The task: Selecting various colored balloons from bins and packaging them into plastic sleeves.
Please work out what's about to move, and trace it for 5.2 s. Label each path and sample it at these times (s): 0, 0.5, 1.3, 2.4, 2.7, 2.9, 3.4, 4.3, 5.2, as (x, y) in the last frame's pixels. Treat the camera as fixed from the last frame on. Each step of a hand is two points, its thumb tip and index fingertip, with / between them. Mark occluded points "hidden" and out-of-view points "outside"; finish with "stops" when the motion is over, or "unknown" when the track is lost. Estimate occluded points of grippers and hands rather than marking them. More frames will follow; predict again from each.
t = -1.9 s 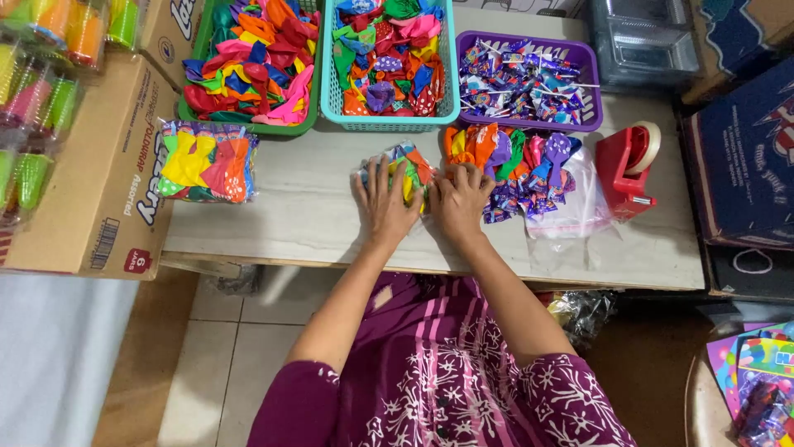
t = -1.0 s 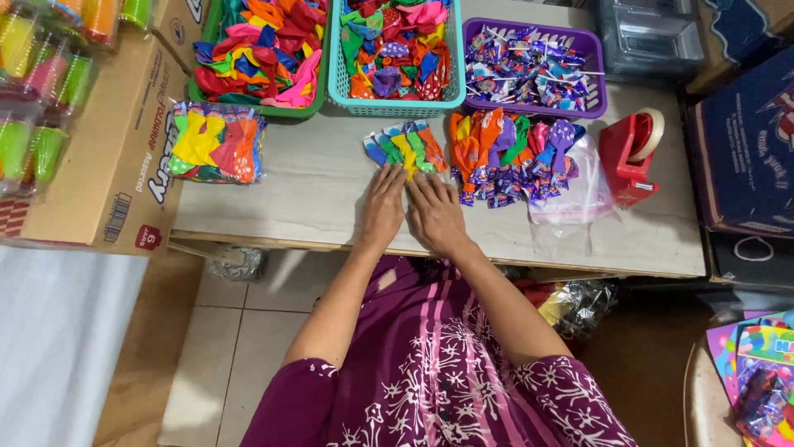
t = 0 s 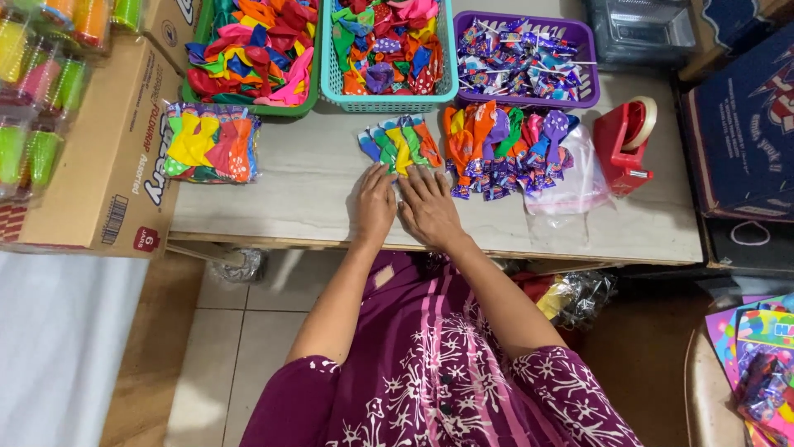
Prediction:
green balloon: (510, 132) (510, 132) (477, 188) (432, 210) (424, 198) (407, 181) (386, 152) (382, 147) (379, 143)
left hand: (387, 184)/(395, 176) (408, 189)/(415, 170) (475, 186)/(472, 176) (394, 190)/(393, 166) (393, 180)/(392, 174) (392, 178)/(392, 174) (391, 177)/(391, 175) (391, 179)/(387, 171) (474, 181)/(485, 169)
right hand: (399, 205)/(399, 179) (497, 186)/(492, 176) (491, 161)/(492, 150) (455, 219)/(456, 220) (444, 213)/(445, 211) (425, 201)/(424, 199) (400, 172)/(402, 173) (394, 173)/(395, 171) (542, 159)/(542, 156)

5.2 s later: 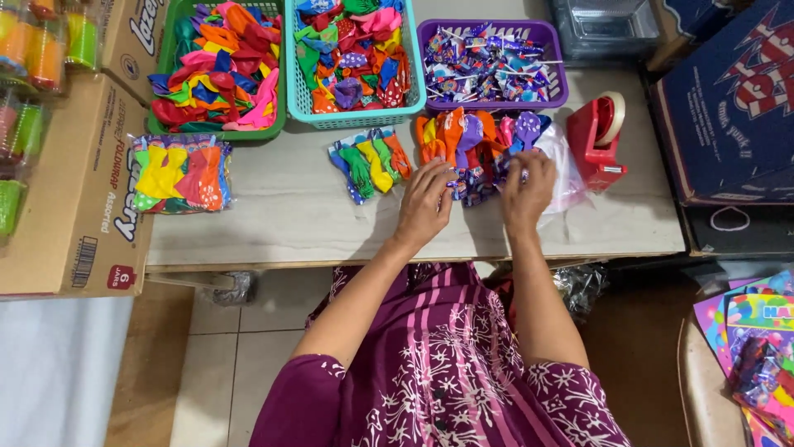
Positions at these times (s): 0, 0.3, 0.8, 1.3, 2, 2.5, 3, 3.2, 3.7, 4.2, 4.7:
orange balloon: hidden (482, 175) (414, 185) (421, 220) (366, 184) (356, 173) (339, 145) (339, 145) (353, 151) stops
blue balloon: hidden hidden hidden hidden hidden hidden hidden hidden hidden (513, 148) (478, 177)
left hand: (449, 189)/(457, 176) (478, 178)/(472, 144) (422, 164)/(421, 171) (384, 201)/(379, 161) (372, 170)/(376, 157) (378, 170)/(378, 159) (379, 168)/(379, 158) (378, 168)/(379, 159) (387, 190)/(382, 171) (467, 179)/(474, 160) (482, 174)/(478, 157)
right hand: (514, 161)/(514, 158) (514, 147)/(512, 139) (438, 189)/(441, 183) (445, 214)/(445, 209) (395, 196)/(396, 195) (390, 182)/(390, 180) (380, 173)/(383, 167) (384, 172)/(383, 169) (420, 189)/(421, 190) (513, 171)/(510, 162) (495, 152)/(496, 141)

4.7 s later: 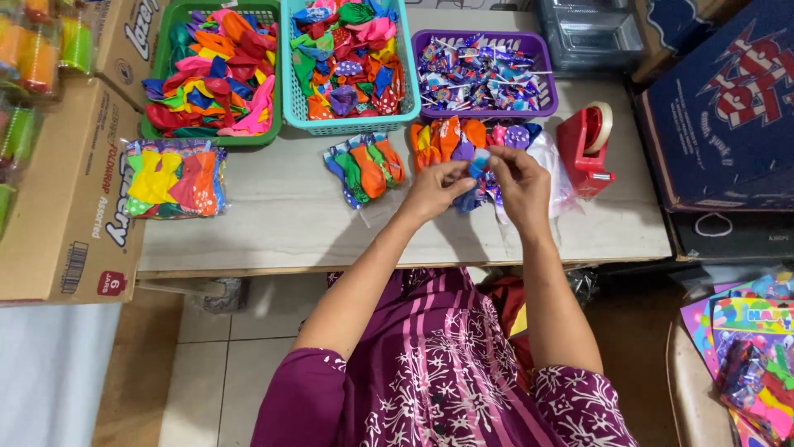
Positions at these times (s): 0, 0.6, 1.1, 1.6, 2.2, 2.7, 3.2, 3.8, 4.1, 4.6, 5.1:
blue balloon: (473, 184) (434, 181) (425, 214) (398, 196) (398, 182) (372, 151) (372, 152) (383, 169) stops
left hand: (477, 181)/(473, 164) (423, 174)/(419, 162) (383, 179)/(390, 166) (388, 173)/(394, 163) (387, 170)/(390, 162) (390, 169)/(393, 162) (388, 172)/(389, 164) (384, 199)/(387, 189) (374, 165)/(374, 147) (381, 188)/(377, 160) (381, 188)/(376, 160)
right hand: (490, 160)/(491, 149) (445, 195)/(444, 188) (441, 220)/(439, 220) (415, 211)/(413, 207) (421, 199)/(417, 198) (393, 170)/(397, 172) (388, 182)/(398, 168) (420, 196)/(416, 193) (398, 166)/(389, 150) (385, 189)/(382, 160) (383, 190)/(383, 161)

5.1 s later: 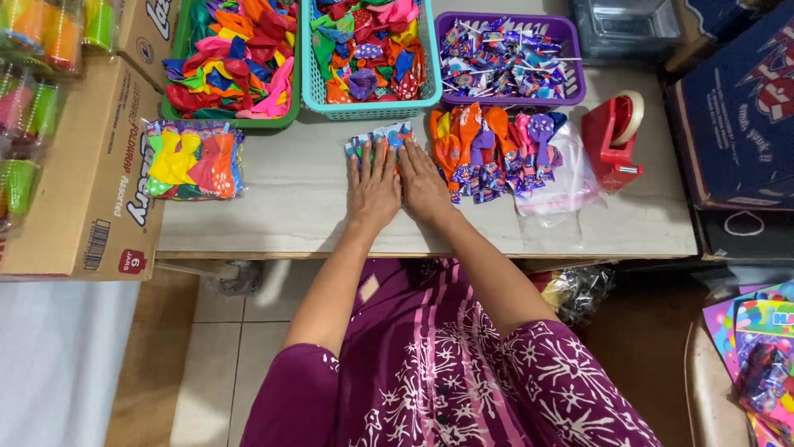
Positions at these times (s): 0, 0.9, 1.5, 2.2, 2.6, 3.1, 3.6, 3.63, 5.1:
orange balloon: (498, 127) (498, 127) (492, 144) (428, 170) (432, 167) (417, 191) (402, 184) (402, 184) (388, 168)
left hand: (398, 176)/(394, 148) (463, 196)/(475, 175) (454, 182)/(468, 153) (416, 195)/(426, 176) (373, 191)/(383, 162) (385, 193)/(385, 178) (379, 183)/(382, 163) (382, 183)/(383, 164) (383, 185)/(384, 179)
right hand: (400, 178)/(401, 149) (500, 164)/(509, 147) (503, 169)/(505, 156) (448, 197)/(446, 187) (451, 210)/(452, 202) (451, 216)/(445, 207) (431, 209)/(428, 203) (430, 210)/(428, 203) (395, 192)/(395, 180)

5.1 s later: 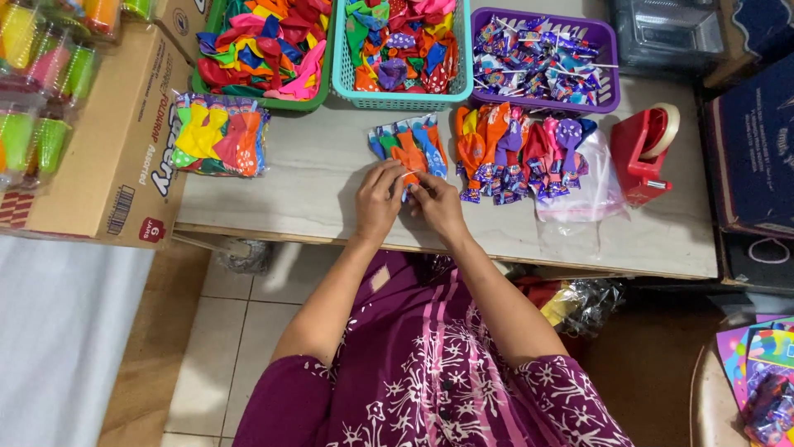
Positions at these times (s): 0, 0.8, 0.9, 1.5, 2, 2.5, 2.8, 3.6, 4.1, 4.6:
orange balloon: (409, 159) (406, 154) (406, 154) (404, 148) (402, 146) (398, 145) (397, 142) (404, 143) stops
left hand: (403, 175)/(405, 169) (397, 170)/(410, 157) (397, 174)/(411, 158) (396, 177)/(413, 165) (406, 187)/(408, 162) (393, 179)/(393, 177) (394, 180)/(398, 164) (424, 185)/(419, 140) (427, 160)/(429, 135) (427, 160)/(426, 137)
right hand: (414, 184)/(415, 172) (411, 186)/(409, 171) (408, 186)/(407, 170) (412, 183)/(417, 176) (410, 183)/(416, 175) (419, 185)/(418, 176) (409, 186)/(418, 158) (441, 189)/(447, 176) (450, 184)/(451, 169) (453, 183)/(454, 170)

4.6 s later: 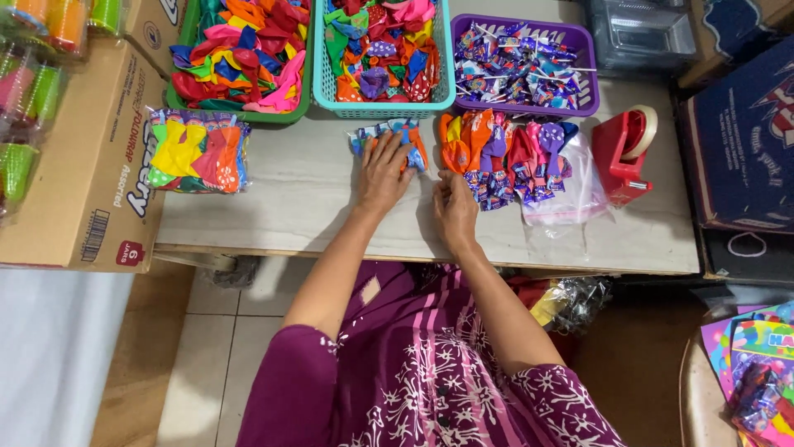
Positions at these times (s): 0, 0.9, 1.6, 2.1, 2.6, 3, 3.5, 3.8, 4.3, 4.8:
purple polka-dot balloon: (551, 140) (551, 143) (521, 162) (405, 195) (407, 187) (396, 172) (396, 157) stops
left hand: (413, 168)/(411, 145) (369, 188)/(353, 149) (382, 202)/(378, 175) (382, 179)/(388, 168) (390, 171)/(390, 170) (392, 170)/(391, 170) (389, 172)/(391, 171) (386, 176)/(389, 174) (393, 194)/(392, 159) (394, 176)/(407, 147)
right hand: (440, 191)/(440, 178) (559, 180)/(565, 168) (518, 194)/(521, 187) (429, 223)/(426, 217) (418, 202)/(417, 202) (399, 194)/(401, 188) (402, 183)/(404, 175) (405, 183)/(408, 179) (406, 192)/(407, 179) (406, 193)/(407, 181)

